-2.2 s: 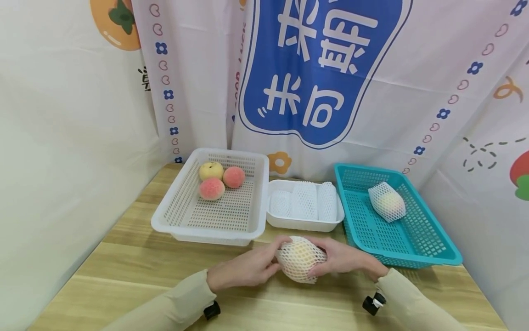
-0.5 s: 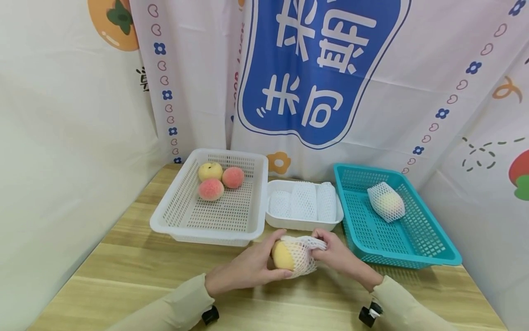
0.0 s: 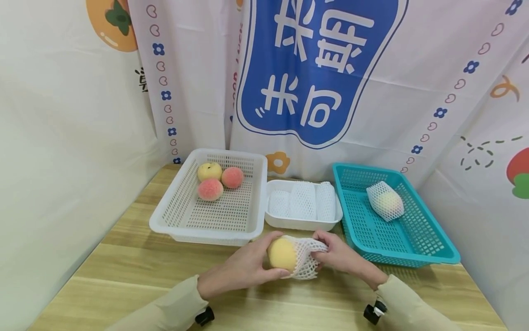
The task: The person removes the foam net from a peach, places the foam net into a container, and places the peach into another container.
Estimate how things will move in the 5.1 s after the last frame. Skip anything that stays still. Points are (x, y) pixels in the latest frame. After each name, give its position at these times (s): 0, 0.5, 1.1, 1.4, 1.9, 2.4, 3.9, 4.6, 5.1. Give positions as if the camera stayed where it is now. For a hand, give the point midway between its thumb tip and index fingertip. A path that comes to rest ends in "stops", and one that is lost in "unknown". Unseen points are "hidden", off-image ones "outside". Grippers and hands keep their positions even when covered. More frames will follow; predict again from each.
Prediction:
yellow peach: (283, 255) (276, 259) (265, 228) (260, 214) (243, 198) (231, 188) (214, 189) (204, 203) (196, 207)
white foam net: (305, 257) (308, 265) (309, 241) (306, 213) (296, 190) (283, 190) (281, 199) stops
left hand: (278, 252) (272, 257) (260, 225) (256, 213) (242, 198) (232, 188) (218, 188) (205, 205) (197, 206)
right hand: (303, 251) (307, 256) (313, 232) (315, 209) (299, 182) (289, 178) (279, 207) (280, 193) (280, 202)

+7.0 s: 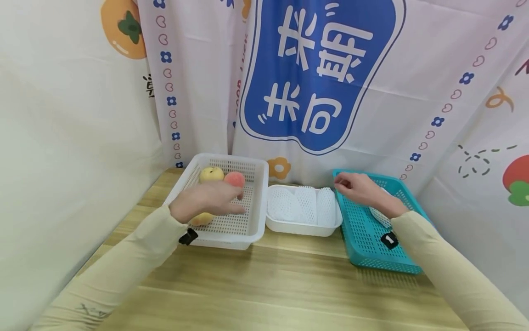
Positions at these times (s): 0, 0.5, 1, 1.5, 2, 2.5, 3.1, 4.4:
pale cream and pink peach: (385, 209) (385, 209) (385, 209) (385, 209) (385, 209) (384, 209) (383, 210) (361, 189)
white foam net: (381, 215) (381, 215) (381, 215) (381, 215) (381, 215) (377, 204) (375, 206) (347, 178)
left hand: (238, 207) (260, 211) (279, 221) (294, 225) (302, 231) (315, 237) (319, 240) (309, 238)
right hand: (327, 186) (342, 182) (358, 183) (373, 184) (373, 194) (370, 200) (370, 203) (355, 188)

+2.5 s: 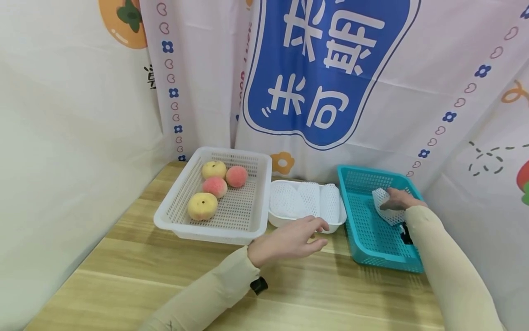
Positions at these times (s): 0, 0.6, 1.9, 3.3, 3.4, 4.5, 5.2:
pale cream and pink peach: (391, 208) (390, 209) (370, 188) (315, 223) (311, 228) (294, 254) (290, 259)
white foam net: (388, 206) (385, 208) (366, 185) (314, 224) (312, 229) (302, 253) (296, 259)
left hand: (319, 236) (323, 239) (313, 237) (285, 238) (287, 238) (283, 254) (280, 258)
right hand: (375, 197) (376, 200) (361, 185) (312, 220) (309, 222) (297, 247) (284, 255)

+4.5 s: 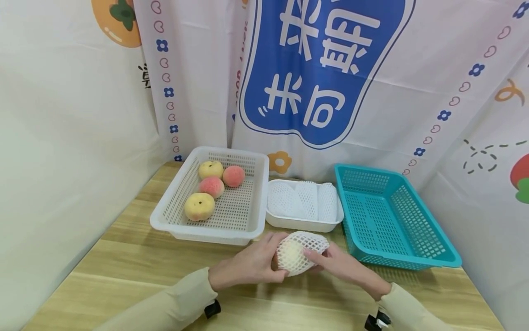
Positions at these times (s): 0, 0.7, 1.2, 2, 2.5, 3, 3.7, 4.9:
pale cream and pink peach: (293, 254) (289, 259) (289, 253) (286, 253) (281, 256) (279, 261) (263, 236) hidden
white foam net: (301, 253) (295, 260) (294, 256) (297, 257) (300, 259) (310, 267) (310, 238) hidden
left hand: (281, 253) (279, 258) (281, 254) (284, 252) (284, 254) (278, 261) (264, 238) unknown
right hand: (295, 246) (282, 255) (281, 254) (286, 254) (296, 254) (305, 262) (313, 229) unknown

